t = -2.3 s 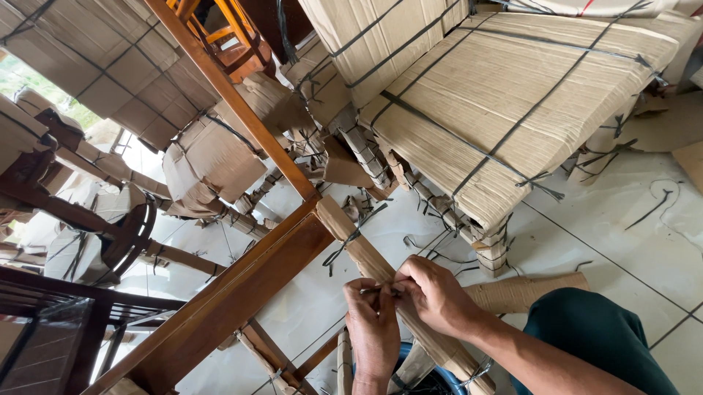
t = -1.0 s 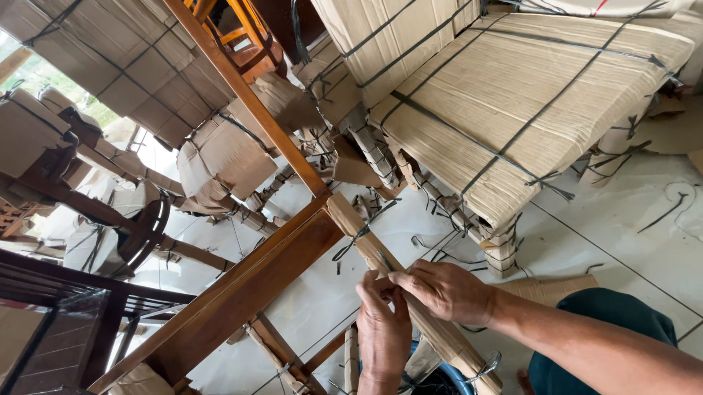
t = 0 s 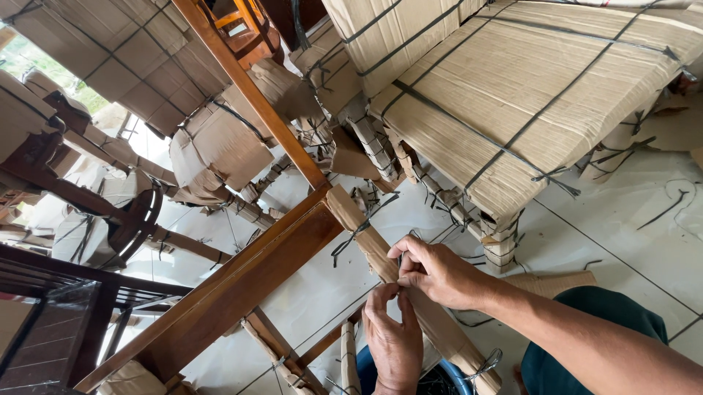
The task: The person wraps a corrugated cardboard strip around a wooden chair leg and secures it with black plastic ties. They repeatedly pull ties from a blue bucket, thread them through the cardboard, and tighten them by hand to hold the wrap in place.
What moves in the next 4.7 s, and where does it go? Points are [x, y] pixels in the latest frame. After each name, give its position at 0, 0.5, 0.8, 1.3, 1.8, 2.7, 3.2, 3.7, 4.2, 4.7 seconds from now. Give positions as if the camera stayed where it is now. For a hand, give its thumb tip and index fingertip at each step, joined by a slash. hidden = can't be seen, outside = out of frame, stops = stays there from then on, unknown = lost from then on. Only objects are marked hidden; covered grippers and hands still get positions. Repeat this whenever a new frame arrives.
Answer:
left hand: [400, 296]/[388, 288] [401, 297]/[390, 293] [404, 300]/[385, 298] [403, 294]/[387, 294] [399, 294]/[399, 290] [399, 286]/[402, 281] [402, 282]/[404, 284] [406, 280]/[414, 271] [405, 275]/[409, 297] [404, 274]/[406, 291]
right hand: [400, 279]/[392, 262] [400, 281]/[397, 265] [401, 282]/[401, 268] [403, 280]/[406, 269] [411, 274]/[406, 270] [409, 271]/[412, 275] [412, 258]/[420, 271] [417, 274]/[431, 281] [420, 265]/[409, 259] [414, 273]/[416, 275]

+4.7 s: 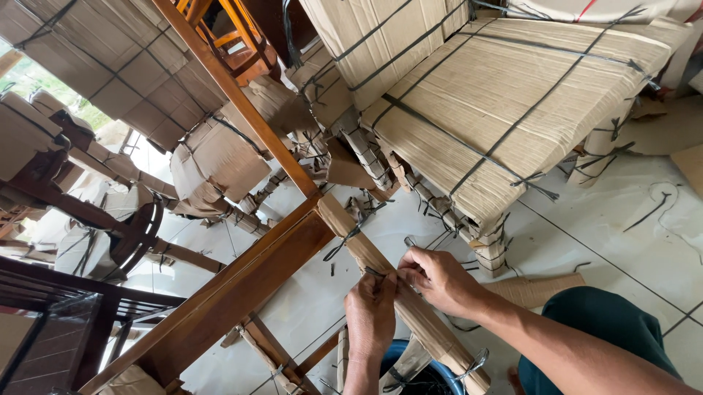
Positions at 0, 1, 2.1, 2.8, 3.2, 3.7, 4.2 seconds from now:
black plastic tie: [389, 276] [384, 280] [381, 274] [396, 279] [388, 286] [383, 290] [387, 292]
left hand: [391, 276]/[394, 293] [386, 274]/[394, 282] [386, 288]/[372, 271] [383, 288]/[384, 285] [381, 287]/[384, 290] [387, 289]/[384, 294] [379, 291]/[382, 296]
right hand: [401, 275]/[403, 277] [399, 278]/[409, 285] [398, 276]/[394, 274] [409, 271]/[407, 271] [396, 293]/[395, 293] [398, 313]/[389, 297] [402, 309]/[382, 285]

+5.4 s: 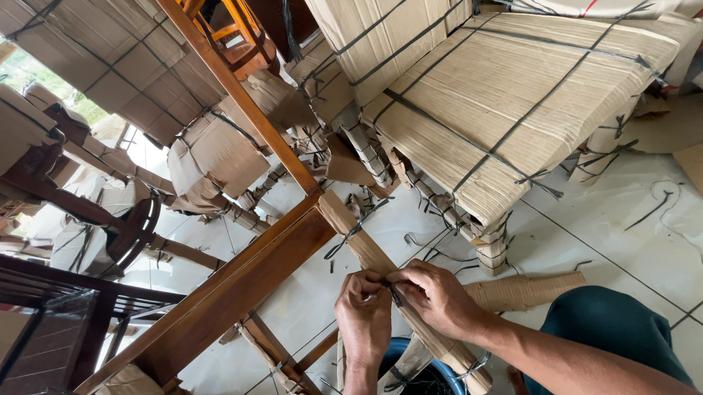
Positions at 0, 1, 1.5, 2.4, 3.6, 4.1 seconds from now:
right hand: [400, 285]/[388, 278] [401, 283]/[397, 282] [405, 288]/[401, 285] [404, 284]/[399, 281] [407, 282]/[406, 278] [405, 281]/[400, 276]

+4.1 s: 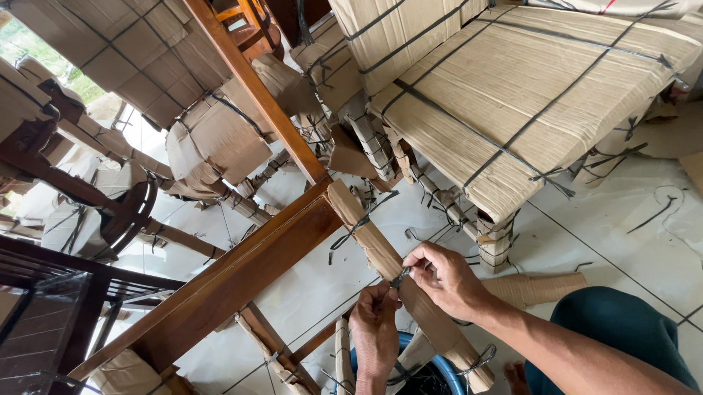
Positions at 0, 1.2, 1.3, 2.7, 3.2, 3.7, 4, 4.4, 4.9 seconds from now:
left hand: [392, 291]/[393, 289] [391, 295]/[395, 300] [392, 296]/[395, 304] [393, 291]/[394, 300] [359, 334]/[363, 326] outside outside outside outside
right hand: [413, 275]/[408, 270] [413, 271]/[413, 273] [415, 270]/[415, 272] [413, 271]/[412, 272] [445, 220]/[440, 204] [408, 294]/[402, 279] [405, 309]/[405, 291] [402, 311]/[401, 293] [427, 280]/[414, 297]

